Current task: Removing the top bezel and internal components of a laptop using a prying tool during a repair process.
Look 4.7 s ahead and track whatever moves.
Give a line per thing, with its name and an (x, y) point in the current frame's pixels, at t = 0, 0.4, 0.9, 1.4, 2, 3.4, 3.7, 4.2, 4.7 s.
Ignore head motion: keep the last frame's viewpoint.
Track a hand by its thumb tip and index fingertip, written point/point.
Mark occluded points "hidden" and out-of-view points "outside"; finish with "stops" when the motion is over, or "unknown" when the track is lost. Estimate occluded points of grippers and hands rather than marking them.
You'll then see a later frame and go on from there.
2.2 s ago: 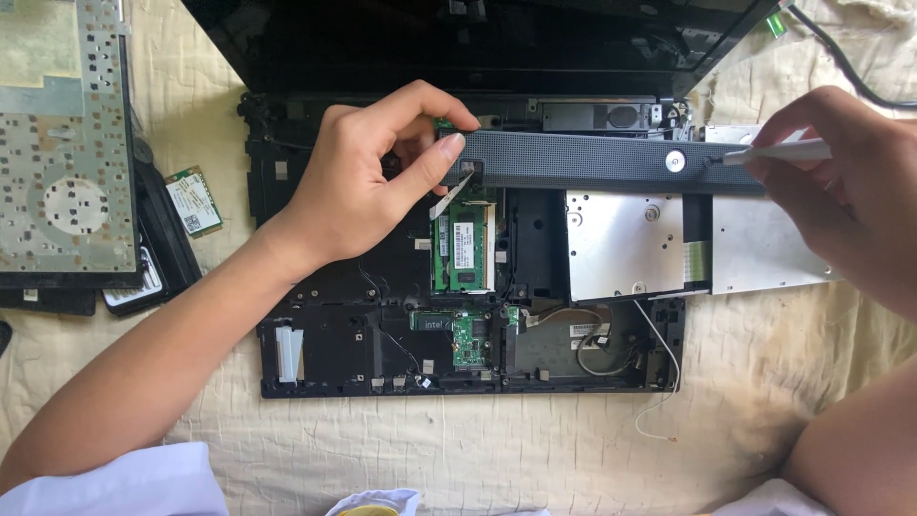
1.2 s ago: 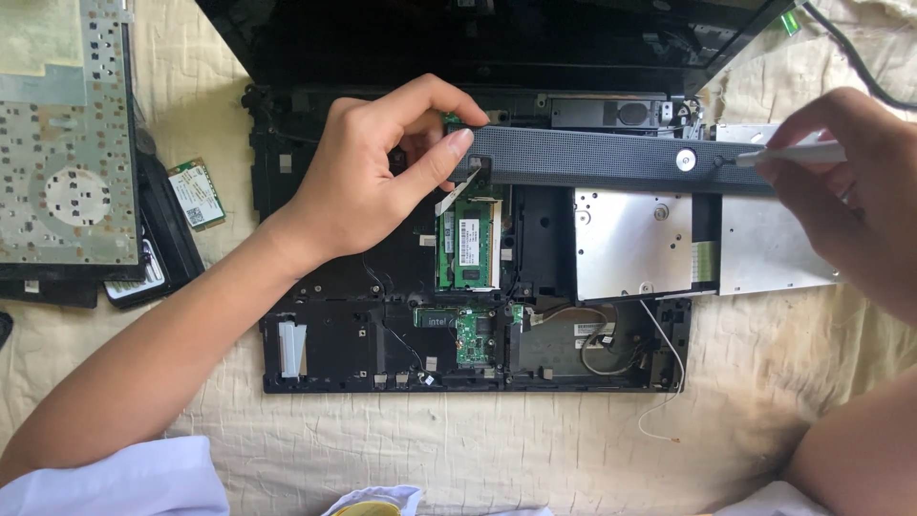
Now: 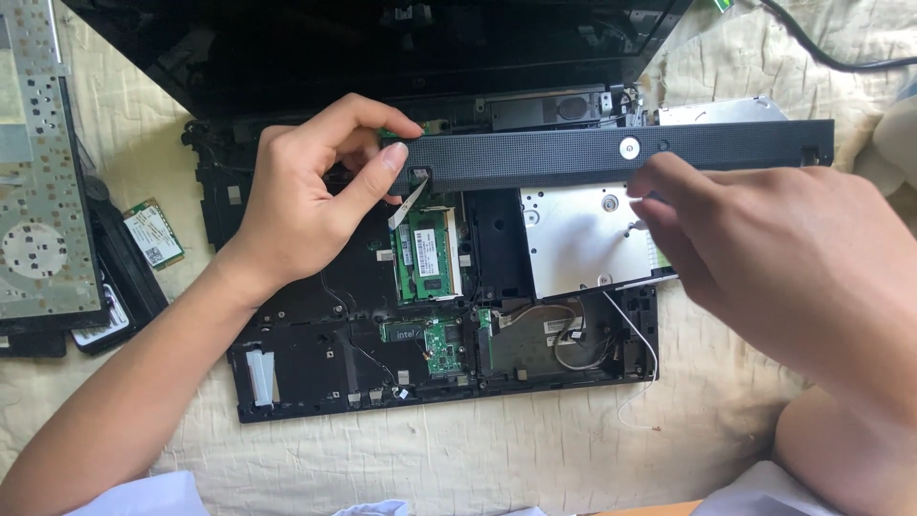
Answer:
white pen-style screwdriver: (643, 225) (655, 223) (665, 262) (644, 288) (647, 288) hidden (604, 286) (612, 281) (620, 275)
right hand: (658, 208)/(657, 191) (668, 221)/(661, 213) (675, 263)/(670, 254) (674, 295)/(664, 299) (676, 295)/(665, 296) (668, 323)/(640, 284) (666, 307)/(648, 279) (637, 323)/(631, 293) (620, 276)/(660, 309)

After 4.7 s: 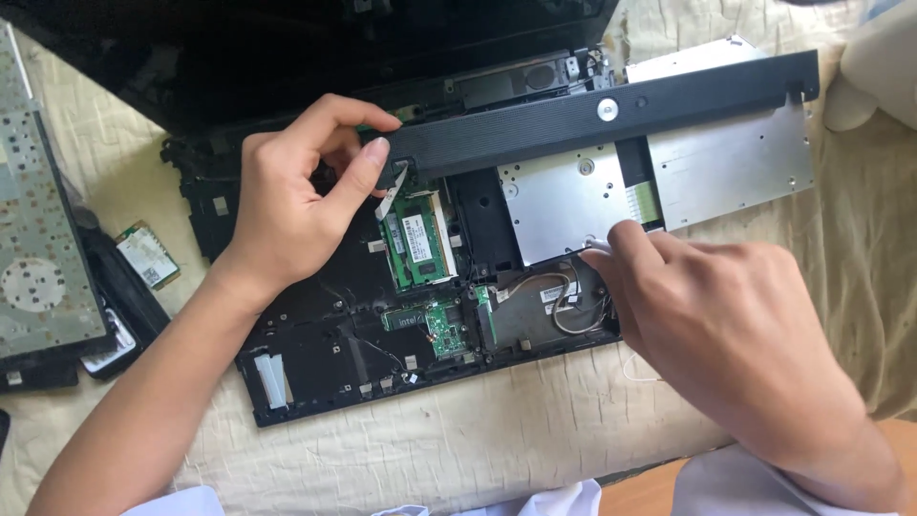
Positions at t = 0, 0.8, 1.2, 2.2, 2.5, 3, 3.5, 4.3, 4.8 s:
long black plastic bezel strip with power button: (590, 118) (581, 124) (577, 116) (530, 38) (534, 22) (575, 83) (558, 142) stops
white pen-style screwdriver: (602, 247) (609, 266) (634, 244) (807, 27) (834, 44) (794, 79) (732, 126) (725, 104) (724, 108)
left hand: (378, 151)/(390, 129) (384, 163)/(394, 139) (383, 158)/(394, 143) (317, 97)/(342, 99) (307, 93)/(336, 97) (325, 116)/(349, 119) (336, 137)/(358, 144) (337, 131)/(360, 153) (339, 132)/(364, 155)
right hand: (602, 248)/(645, 276) (612, 279)/(609, 261) (610, 259)/(614, 240) (811, 23)/(809, 2) (901, 35)/(828, 32) (790, 72)/(794, 51) (702, 93)/(720, 104) (697, 85)/(721, 80) (701, 84)/(723, 89)

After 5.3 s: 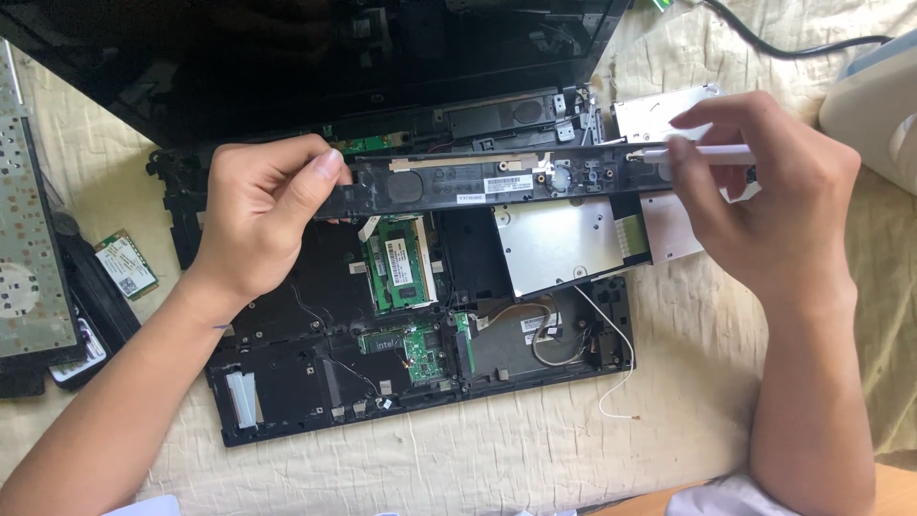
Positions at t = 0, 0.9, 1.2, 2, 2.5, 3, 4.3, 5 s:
long black plastic bezel strip with power button: (550, 175) (552, 178) (552, 175) (545, 177) (538, 200) (544, 261) (536, 251) (537, 252)
white pen-style screwdriver: (698, 155) (691, 175) (693, 180) (675, 188) (673, 206) (663, 242) (561, 260) (563, 260)
left hand: (334, 161)/(353, 190) (342, 171)/(351, 197) (340, 171)/(348, 200) (319, 161)/(347, 201) (311, 164)/(342, 206) (353, 187)/(338, 230) (339, 168)/(355, 224) (344, 173)/(338, 233)
right hand: (679, 139)/(686, 122) (668, 154)/(682, 137) (675, 153)/(685, 142) (656, 166)/(669, 121) (645, 186)/(674, 141) (636, 208)/(621, 191) (567, 248)/(583, 248) (567, 251)/(585, 249)

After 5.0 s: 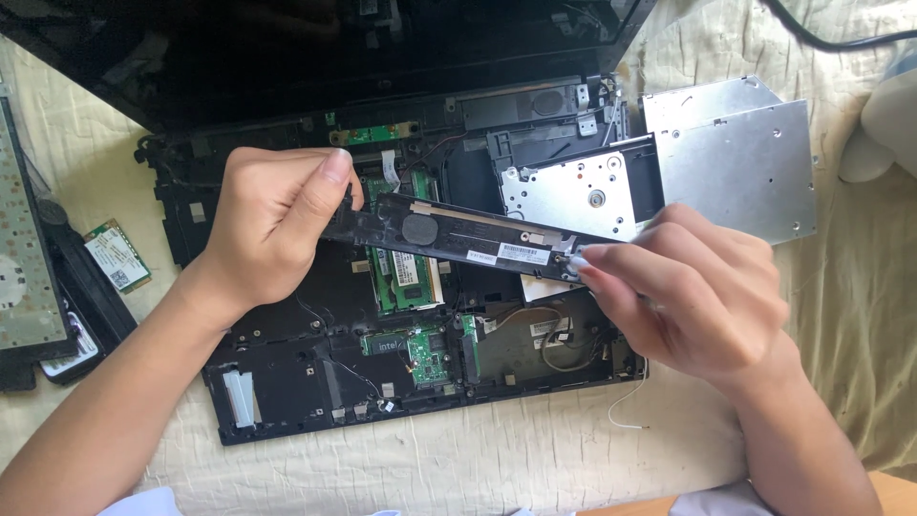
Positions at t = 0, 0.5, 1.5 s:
white pen-style screwdriver: (582, 264) (577, 265) (599, 285)
right hand: (586, 254)/(607, 254) (597, 253)/(595, 247) (618, 283)/(610, 269)

